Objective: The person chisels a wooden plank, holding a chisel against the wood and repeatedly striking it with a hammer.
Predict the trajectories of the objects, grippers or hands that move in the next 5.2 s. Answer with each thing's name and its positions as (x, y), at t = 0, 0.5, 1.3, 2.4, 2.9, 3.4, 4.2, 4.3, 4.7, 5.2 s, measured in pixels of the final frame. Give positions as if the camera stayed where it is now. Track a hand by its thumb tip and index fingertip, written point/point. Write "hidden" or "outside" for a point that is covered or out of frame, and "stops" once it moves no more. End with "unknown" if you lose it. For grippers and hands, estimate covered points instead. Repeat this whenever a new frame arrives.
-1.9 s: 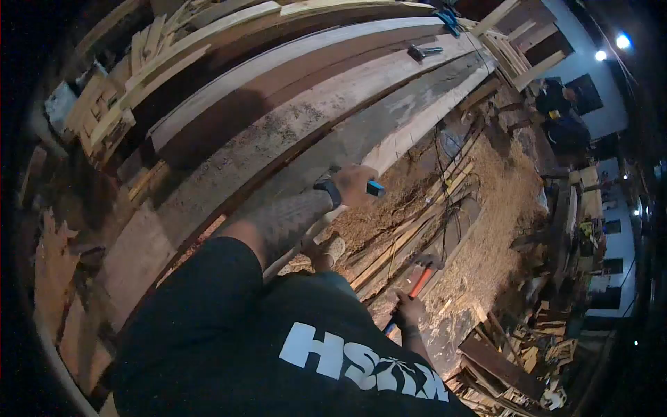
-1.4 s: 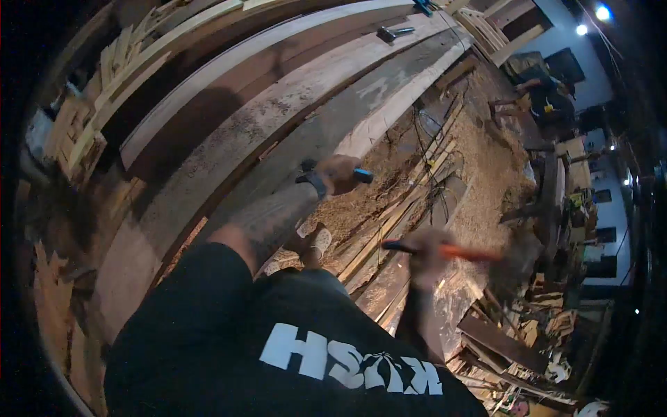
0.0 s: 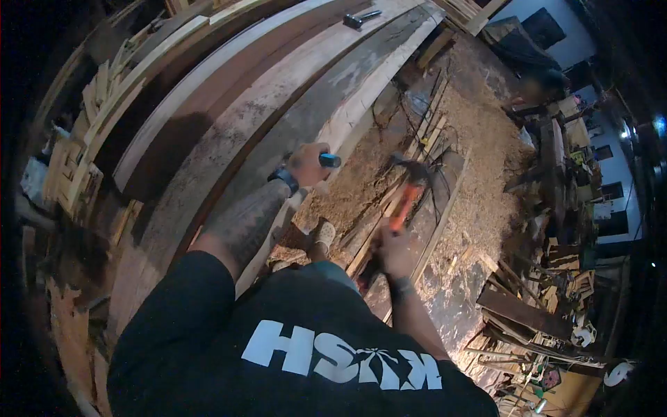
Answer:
orange-handled claw hammer: (400, 214) (398, 223) (393, 286) (402, 268) (408, 240) (396, 263) (392, 269) (394, 245) (382, 203) (398, 204)
blue-handled chisel: (317, 161) (316, 158) (317, 157) (321, 109) (266, 133) (285, 111) (329, 143) (329, 153) (327, 148) (328, 147)
left hand: (330, 163)/(326, 159) (331, 155)/(326, 149) (338, 164)/(329, 156) (334, 113)/(328, 117) (231, 96)/(254, 105) (293, 86)/(290, 94) (344, 149)/(335, 143) (347, 161)/(341, 153) (341, 157)/(339, 147) (341, 156)/(338, 146)
right hand: (383, 224)/(381, 231) (374, 232)/(375, 238) (380, 302)/(388, 309) (398, 280)/(407, 286) (404, 252)/(413, 256) (395, 275)/(403, 277) (389, 284)/(396, 289) (388, 262)/(390, 268) (370, 220)/(371, 224) (381, 223)/(380, 228)

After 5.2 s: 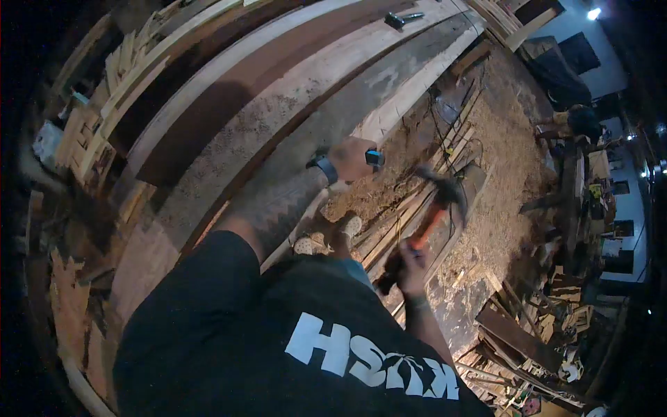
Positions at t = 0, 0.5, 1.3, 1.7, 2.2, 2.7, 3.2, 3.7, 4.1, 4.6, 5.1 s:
orange-handled claw hammer: (424, 229) (418, 226) (553, 303) (474, 239) (422, 240) (401, 309) (400, 300) (409, 273) (399, 278) (403, 288) (437, 226)
blue-handled chisel: (360, 158) (358, 158) (357, 158) (358, 156) (354, 156) (352, 160) (342, 181) (360, 145) (353, 145) (350, 148) (361, 160)
left hand: (373, 170)/(370, 159) (373, 172)/(365, 165) (370, 166)/(366, 157) (372, 163)/(365, 156) (369, 167)/(365, 150) (394, 179)/(383, 171) (373, 219)/(364, 214) (410, 172)/(401, 168) (404, 166)/(396, 162) (398, 175)/(391, 167) (378, 177)/(374, 166)
right hand: (404, 246)/(402, 251) (397, 246)/(396, 254) (540, 284)/(521, 287) (452, 245)/(446, 252) (402, 261)/(403, 264) (398, 319)/(405, 325) (400, 312)/(408, 314) (405, 290)/(412, 293) (397, 294)/(408, 299) (402, 308)/(413, 313) (417, 243)/(417, 250)

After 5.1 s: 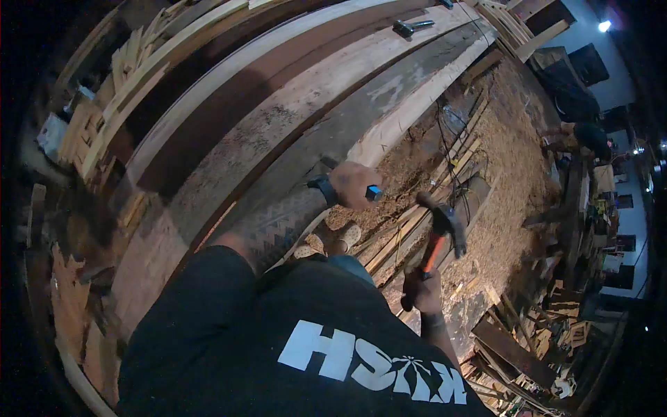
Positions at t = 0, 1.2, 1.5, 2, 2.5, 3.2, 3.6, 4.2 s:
orange-handled claw hammer: (431, 253) (534, 327) (409, 231) (435, 233) (433, 240) (393, 316) (406, 296) (429, 258)
blue-handled chisel: (357, 182) (352, 163) (353, 163) (353, 160) (354, 161) (353, 186) (353, 195) (396, 165)
left hand: (374, 200)/(371, 188) (369, 171)/(360, 165) (367, 169)/(361, 161) (367, 171)/(359, 164) (363, 184)/(362, 162) (399, 192)/(386, 184) (375, 237)/(371, 233) (406, 178)/(409, 167)
right hand: (410, 270)/(410, 276) (483, 297)/(472, 295) (386, 251)/(392, 262) (407, 248)/(409, 256) (404, 249)/(405, 256) (393, 330)/(396, 333) (397, 314)/(402, 318) (426, 272)/(435, 277)

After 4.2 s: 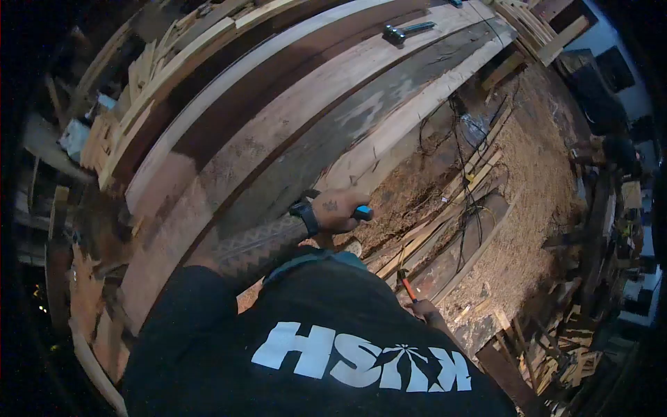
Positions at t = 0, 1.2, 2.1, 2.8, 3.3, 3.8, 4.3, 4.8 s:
orange-handled claw hammer: (410, 291) (391, 295) (369, 270) (447, 336) (473, 346) (459, 329) (422, 280) (390, 317)
blue-handled chisel: (344, 206) (313, 204) (314, 203) (316, 200) (310, 198) (313, 192) (312, 194) (323, 199)
left hand: (355, 221)/(359, 210) (325, 222)/(329, 209) (322, 216)/(319, 209) (321, 210)/(317, 203) (317, 211)/(324, 193) (312, 214)/(322, 191) (319, 216)/(324, 199) (347, 222)/(346, 211)
right hand: (404, 306)/(414, 312) (387, 311)/(400, 312) (344, 286)/(352, 294) (385, 321)/(382, 318) (427, 326)/(429, 326) (406, 323)/(408, 322) (394, 296)/(398, 301) (387, 336)/(388, 339)

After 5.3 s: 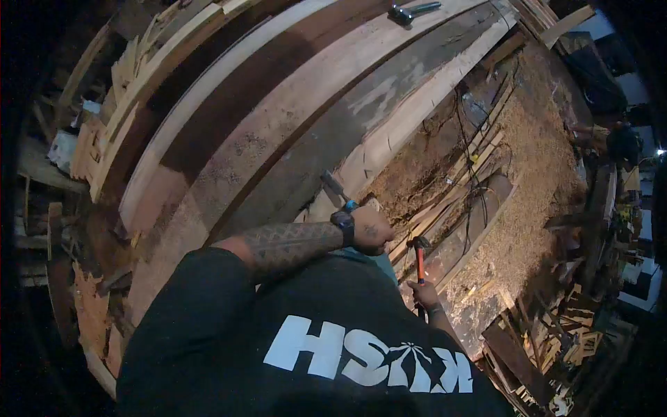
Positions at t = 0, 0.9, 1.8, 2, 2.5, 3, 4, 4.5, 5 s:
orange-handled claw hammer: (420, 268) (404, 286) (407, 276) (386, 264) (397, 276) (465, 356) outside (516, 356) (419, 264)
blue-handled chisel: (348, 203) (312, 163) (311, 197) (318, 210) (321, 209) (321, 202) (321, 199) (323, 200) (322, 205)
left hand: (378, 244)/(379, 237) (330, 178)/(321, 161) (331, 215)/(316, 201) (334, 224)/(323, 213) (335, 223)/(327, 212) (334, 215)/(327, 203) (328, 213)/(326, 202) (328, 214)/(328, 199) (331, 226)/(330, 207)
right hand: (409, 282)/(415, 291) (402, 303)/(415, 307) (391, 297)/(396, 303) (365, 292)/(371, 295) (363, 298)/(373, 305) (397, 310)/(411, 296) outside (480, 342)/(473, 338) (399, 282)/(405, 291)

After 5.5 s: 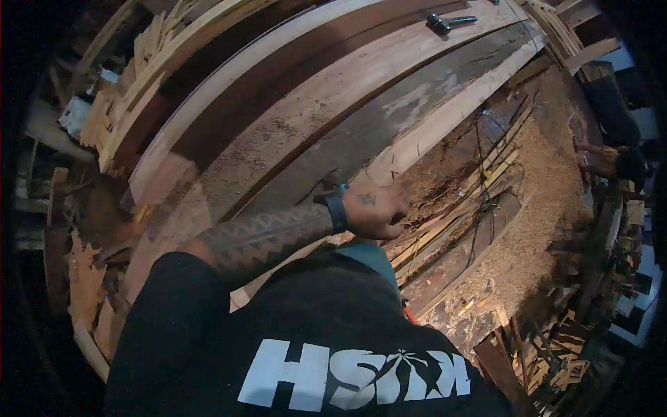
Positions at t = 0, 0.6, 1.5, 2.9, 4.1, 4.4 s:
orange-handled claw hammer: (409, 314) (423, 254) (415, 278) (416, 289) (413, 198) (461, 192)
blue-handled chisel: (344, 189) (352, 194) (386, 210) (342, 150) (378, 162) (379, 159)
left hand: (398, 230)/(392, 219) (404, 239)/(400, 227) (399, 228)/(390, 217) (348, 137)/(339, 136) (357, 170)/(361, 153) (356, 166)/(363, 149)
right hand: (409, 326)/(411, 330) (413, 271)/(417, 275) (408, 293)/(416, 301) (414, 307)/(425, 310) (407, 221)/(412, 220) (428, 219)/(436, 209)

